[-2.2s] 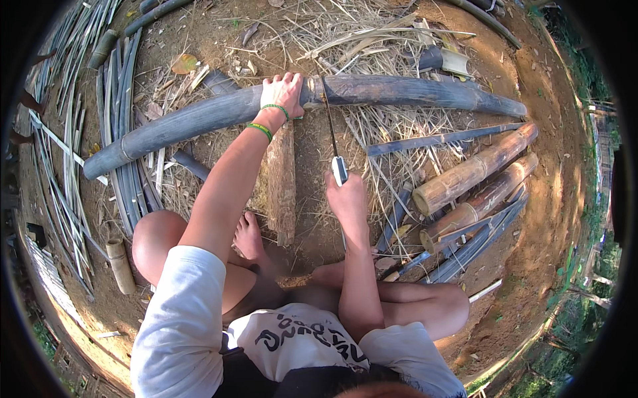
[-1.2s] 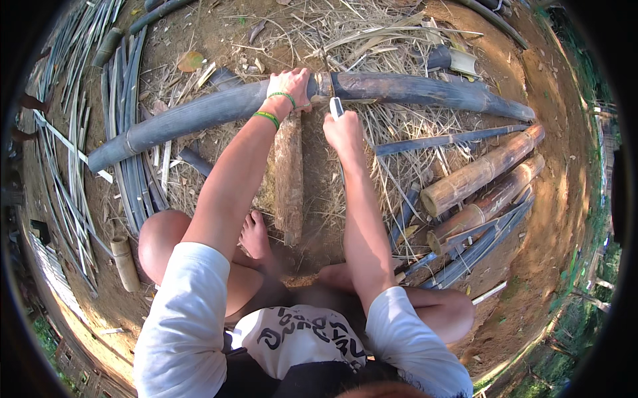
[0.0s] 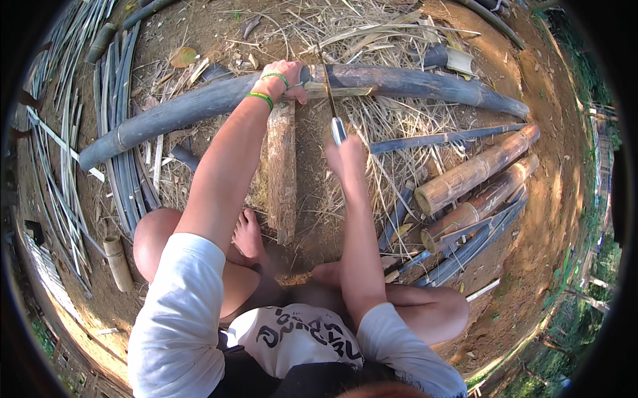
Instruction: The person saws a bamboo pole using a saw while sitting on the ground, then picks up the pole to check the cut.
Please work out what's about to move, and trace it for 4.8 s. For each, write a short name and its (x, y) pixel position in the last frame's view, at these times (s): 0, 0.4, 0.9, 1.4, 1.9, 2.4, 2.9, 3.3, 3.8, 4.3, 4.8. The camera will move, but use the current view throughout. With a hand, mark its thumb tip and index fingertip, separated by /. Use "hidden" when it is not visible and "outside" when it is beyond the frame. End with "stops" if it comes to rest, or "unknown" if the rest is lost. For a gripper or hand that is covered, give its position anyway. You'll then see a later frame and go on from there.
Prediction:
hand saw with white and black handle: (338, 129) (333, 133) (328, 103) (331, 110) (364, 132) (346, 156) (341, 160) (338, 153) (343, 176) (342, 131) (337, 119)
dark bamboo pole section: (187, 108) (180, 114) (181, 107) (175, 117) (178, 114) (180, 113) (180, 120) stops
dark bamboo pole section with a scraped patch: (429, 85) (425, 92) (428, 85) (428, 85) (437, 87) (440, 89) (438, 95) (432, 93) stops
left hand: (299, 102)/(294, 71) (300, 109)/(292, 81) (290, 101)/(291, 69) (295, 106)/(295, 72) (301, 104)/(297, 67) (305, 107)/(297, 70) (306, 114)/(299, 76) (304, 113)/(298, 78) (305, 109)/(296, 76) stops
right hand: (328, 145)/(333, 157) (322, 139)/(327, 150) (317, 112)/(326, 125) (319, 117)/(325, 130) (348, 133)/(352, 146) (334, 158)/(337, 170) (331, 164)/(336, 178) (331, 160)/(335, 171) (334, 178)/(339, 185) (332, 142)/(338, 153) (331, 137)/(337, 147)

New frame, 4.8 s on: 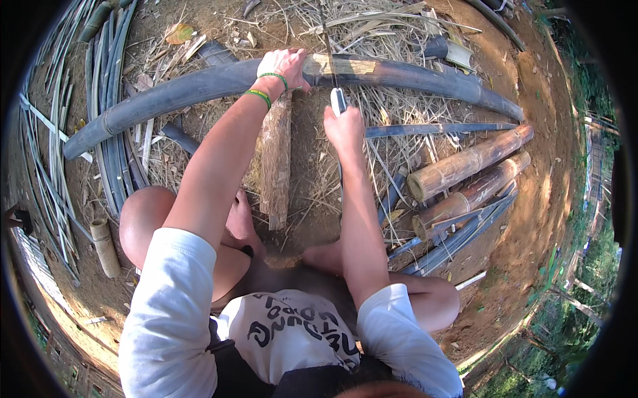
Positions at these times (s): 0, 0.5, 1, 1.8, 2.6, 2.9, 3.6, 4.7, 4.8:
hand saw with white and black handle: (338, 99) (342, 153) (341, 134) (342, 113) (335, 89) (330, 72) (337, 135) (337, 106) (344, 146)
dark bamboo pole section: (177, 93) (171, 90) (177, 86) (182, 84) (175, 85) (176, 74) (172, 98) (172, 100) (166, 101)
left hand: (306, 86)/(300, 56) (304, 86)/(294, 55) (307, 83)/(297, 54) (309, 88)/(300, 57) (304, 85)/(299, 50) (296, 77)/(297, 42) (294, 94)/(289, 60) stops
right hand: (331, 116)/(335, 127) (332, 144)/(335, 152) (334, 139)/(336, 149) (329, 126)/(332, 138) (324, 98)/(330, 107) (320, 77)/(325, 88) (326, 139)/(329, 152) (330, 123)/(337, 134) (332, 147)/(337, 157)

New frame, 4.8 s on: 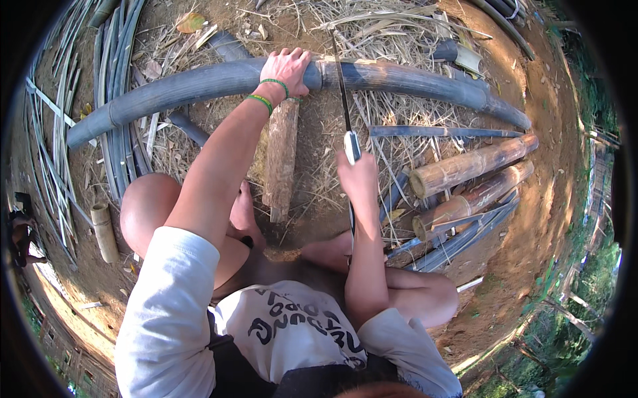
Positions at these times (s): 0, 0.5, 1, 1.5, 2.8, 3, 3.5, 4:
hand saw with white and black handle: (352, 145) (354, 129) (348, 96) (343, 125) (344, 120) (341, 115) (341, 157) (332, 160)
dark bamboo pole section: (179, 88) (185, 83) (190, 80) (183, 81) (189, 76) (188, 76) (189, 77) (193, 75)
dark bamboo pole section with a scraped patch: (439, 86) (442, 89) (444, 90) (436, 85) (440, 85) (439, 87) (438, 87) (451, 92)
right hand: (341, 144)/(345, 155) (345, 140)/(349, 151) (338, 112)/(343, 121) (336, 128)/(340, 138) (336, 130)/(336, 142) (334, 123)/(335, 135) (334, 151)/(336, 162) (327, 163)/(332, 175)

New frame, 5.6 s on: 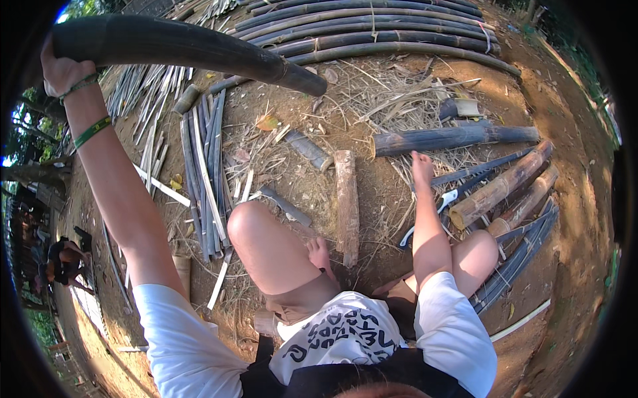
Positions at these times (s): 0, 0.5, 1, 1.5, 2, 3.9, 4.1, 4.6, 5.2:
dark bamboo pole section: (194, 45) (227, 109) (235, 175) (236, 176) (263, 193) (229, 176) stops
dark bamboo pole section with a scraped patch: (459, 137) (459, 137) (459, 137) (459, 137) (459, 137) (423, 130) (420, 118) (384, 71) (445, 79)
machete with wooden handle: (445, 253) (445, 253) (445, 253) (445, 253) (445, 253) (445, 253) (445, 253) (445, 253) (464, 273)
right hand: (413, 152)/(419, 156) (333, 151)/(327, 161) (262, 156)/(274, 157) (309, 160)/(311, 166) (328, 213)/(352, 197) (324, 135)/(334, 134) (372, 155)/(374, 156) (512, 243)/(508, 242) (440, 287)/(446, 293)

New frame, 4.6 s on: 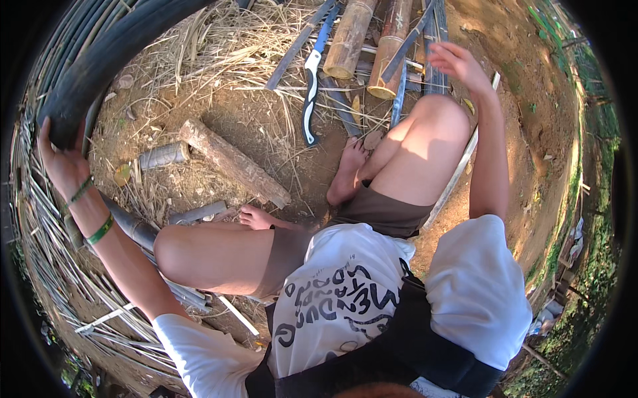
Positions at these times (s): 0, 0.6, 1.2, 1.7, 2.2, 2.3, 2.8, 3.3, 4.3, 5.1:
dark bamboo pole section with a scraped patch: (130, 35) outside hidden hidden hidden hidden hidden hidden hidden hidden
machete with wooden handle: (399, 99) (410, 108) (454, 93) outside hidden hidden hidden hidden hidden hidden
right hand: (434, 53)/(428, 54) (395, 138)/(405, 138) (431, 122)/(429, 131) (405, 5)/(404, 8) outside unknown

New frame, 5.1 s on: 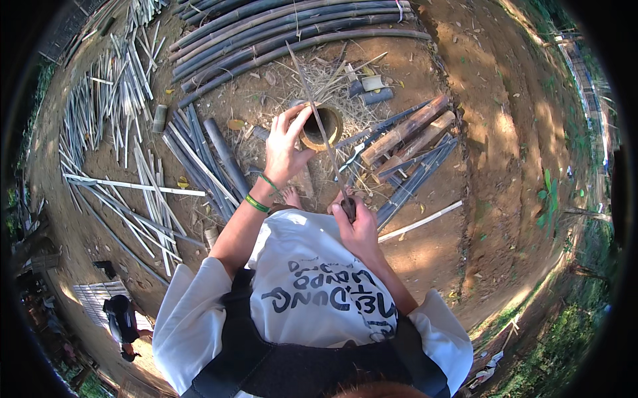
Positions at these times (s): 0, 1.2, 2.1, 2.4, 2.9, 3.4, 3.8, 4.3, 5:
dark bamboo pole section with a scraped patch: (320, 127) (304, 100) (321, 90) (319, 92) (334, 68) (310, 77) (329, 51) (351, 115) (324, 63)
machete with wooden handle: (319, 124) (306, 98) (327, 95) (325, 95) (356, 81) (321, 90) (326, 67) (322, 115) (293, 60)
left hand: (316, 148)/(312, 107) (288, 77)/(277, 15) (393, 11)/outside (361, 49)/(378, 29) outside (322, 20)/(326, 11) (259, 40)/(271, 59) (279, 118)/(263, 114) (259, 78)/(238, 72)
right hand: (334, 208)/(342, 208) (322, 176)/(333, 184) (339, 162)/(350, 173) (340, 168)/(351, 177) (378, 160)/(393, 165) (349, 143)/(367, 150) (302, 102)/(300, 114) (387, 90)/(386, 88) (359, 32)/(366, 47)

